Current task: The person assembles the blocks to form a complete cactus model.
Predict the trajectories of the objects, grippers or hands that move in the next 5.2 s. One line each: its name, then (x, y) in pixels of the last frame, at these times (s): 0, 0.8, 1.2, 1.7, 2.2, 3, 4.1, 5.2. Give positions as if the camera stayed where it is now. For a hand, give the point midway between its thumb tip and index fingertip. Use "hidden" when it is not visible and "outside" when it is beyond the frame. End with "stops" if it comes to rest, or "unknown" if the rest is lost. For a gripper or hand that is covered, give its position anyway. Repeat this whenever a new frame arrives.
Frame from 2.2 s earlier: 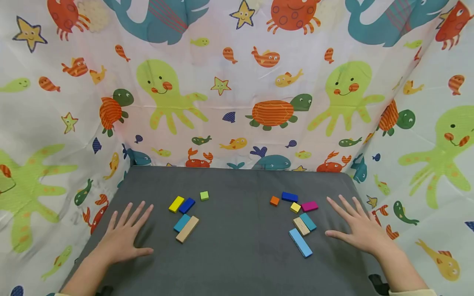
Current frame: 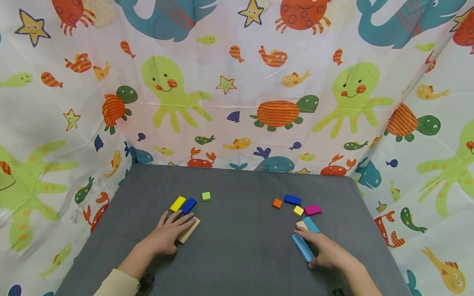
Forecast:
long natural wood block: (190, 230) (190, 230) (191, 232) (194, 234) (200, 236) (223, 242) (240, 255) (241, 257)
long light blue block: (302, 247) (301, 248) (302, 248) (301, 248) (300, 249) (301, 248) (298, 247) (282, 236)
left hand: (187, 231) (192, 229) (193, 230) (199, 232) (206, 234) (228, 240) (246, 254) (244, 259)
right hand: (301, 247) (300, 247) (300, 248) (299, 248) (299, 248) (298, 248) (295, 247) (280, 234)

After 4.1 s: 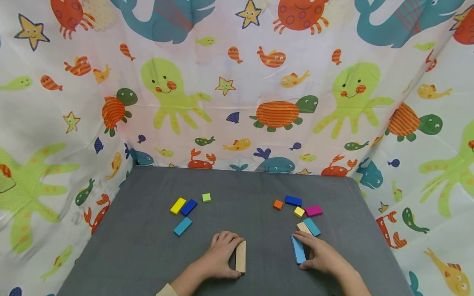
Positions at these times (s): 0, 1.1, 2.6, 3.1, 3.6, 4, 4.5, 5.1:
long light blue block: (298, 248) (282, 237) (243, 227) stops
right hand: (296, 248) (280, 235) (242, 224) (240, 226) (239, 226) (241, 225) (241, 225) (251, 216)

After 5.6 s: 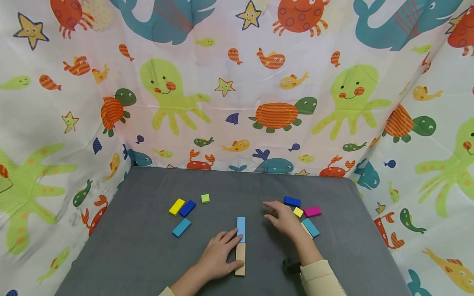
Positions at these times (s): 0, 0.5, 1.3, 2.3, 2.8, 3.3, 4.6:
small orange cube: (277, 205) (276, 205) (273, 203) (255, 204) (246, 206) (241, 209) (241, 212)
right hand: (266, 208) (277, 203) (273, 202) (256, 204) (247, 205) (242, 208) (244, 209)

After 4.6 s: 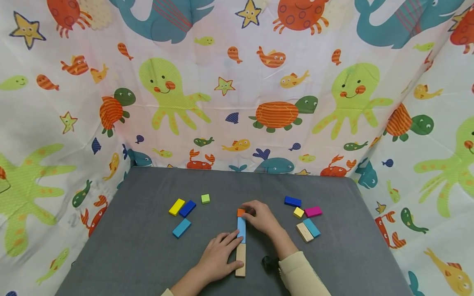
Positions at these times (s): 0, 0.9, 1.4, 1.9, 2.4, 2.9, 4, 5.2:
magenta block: (313, 211) (313, 211) (313, 211) (313, 211) (314, 210) (314, 210) (294, 204) (265, 212)
right hand: (244, 209) (272, 208) (293, 207) (313, 206) (315, 207) (314, 210) (296, 206) (266, 212)

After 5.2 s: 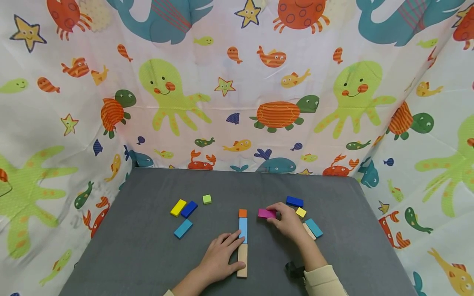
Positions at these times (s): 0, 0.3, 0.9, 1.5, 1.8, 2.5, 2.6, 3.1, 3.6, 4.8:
magenta block: (267, 214) (261, 216) (255, 220) (256, 224) stops
right hand: (268, 213) (263, 215) (257, 219) (257, 223) (256, 225) (268, 217) (271, 216) (286, 215) (305, 217) (314, 227)

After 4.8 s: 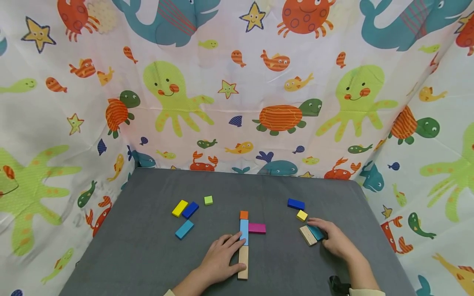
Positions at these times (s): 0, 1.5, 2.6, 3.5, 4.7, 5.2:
teal block: (315, 231) (309, 224) (278, 215) (265, 214) (262, 215) (262, 216)
right hand: (316, 230) (306, 223) (277, 214) (264, 212) (262, 214) (268, 208)

